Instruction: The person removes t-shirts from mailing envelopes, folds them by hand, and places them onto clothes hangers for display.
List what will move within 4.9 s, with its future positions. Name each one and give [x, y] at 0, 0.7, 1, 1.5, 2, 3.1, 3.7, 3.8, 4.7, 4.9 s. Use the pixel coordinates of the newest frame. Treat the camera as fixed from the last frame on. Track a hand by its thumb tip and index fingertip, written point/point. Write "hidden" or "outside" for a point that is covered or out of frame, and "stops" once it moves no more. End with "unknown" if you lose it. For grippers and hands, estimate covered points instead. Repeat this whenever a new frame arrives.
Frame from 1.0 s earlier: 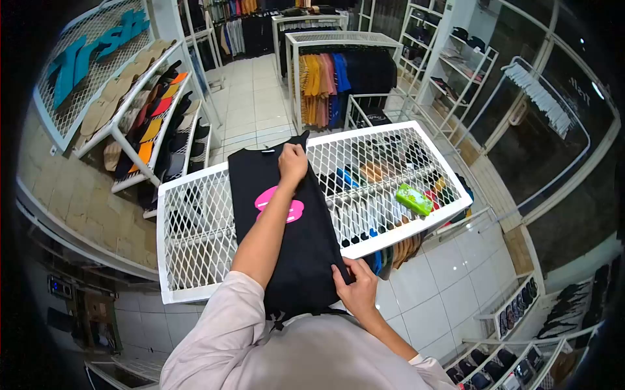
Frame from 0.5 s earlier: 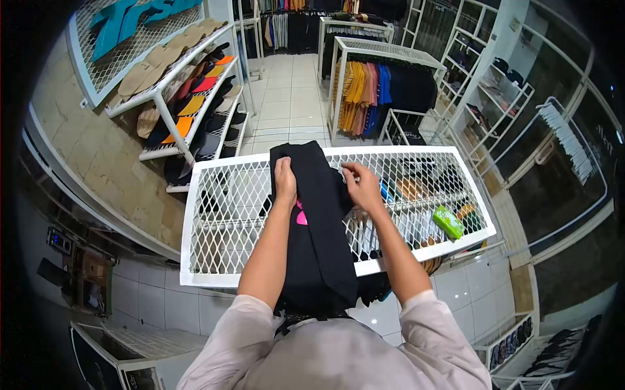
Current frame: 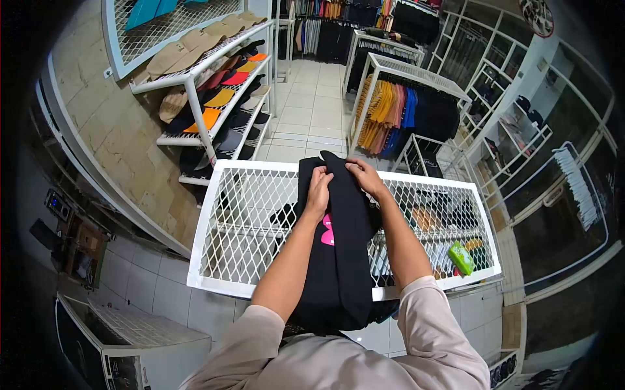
black t-shirt with pink print: [337, 239] [337, 243] [336, 232] [338, 241] [340, 252] [327, 254] [359, 246] [361, 242] [326, 241] [325, 240]
left hand: [329, 172]/[331, 167] [305, 174]/[301, 173] [274, 148]/[270, 146] [282, 237]/[263, 243] [283, 287]/[277, 287] [276, 302]/[264, 305] [351, 331]/[354, 313] [355, 304]/[355, 286] [245, 105]/[239, 110] [231, 140]/[222, 135]
right hand: [345, 165]/[345, 163] [364, 157]/[364, 158] [418, 137]/[415, 142] [414, 205]/[415, 212] [384, 243]/[386, 253] [280, 177]/[294, 172] [376, 174]/[379, 174] [381, 180]/[386, 178] [377, 193]/[381, 188] [376, 193]/[381, 188]

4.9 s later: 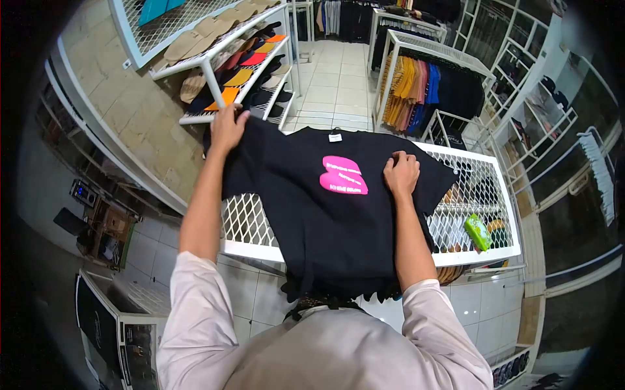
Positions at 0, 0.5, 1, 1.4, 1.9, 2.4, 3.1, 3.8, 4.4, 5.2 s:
black t-shirt with pink print: [337, 205] [341, 212] [339, 219] [338, 227] [345, 208] [345, 201] [348, 203] [348, 194] [349, 207] [344, 222]
left hand: [245, 111]/[238, 107] [286, 246]/[274, 248] [248, 246]/[247, 246] [244, 227]/[253, 219] [263, 144]/[260, 139] [268, 150]/[277, 155] [249, 215]/[253, 211] [245, 169]/[250, 166] [259, 251]/[251, 244] [241, 277]/[236, 270]
right hand: [390, 160]/[395, 155] [426, 237]/[434, 236] [442, 227]/[437, 221] [440, 218]/[443, 211] [445, 160]/[450, 149] [430, 164]/[428, 166] [447, 217]/[447, 226] [459, 184]/[453, 192] [432, 261]/[450, 239] [430, 295]/[453, 269]

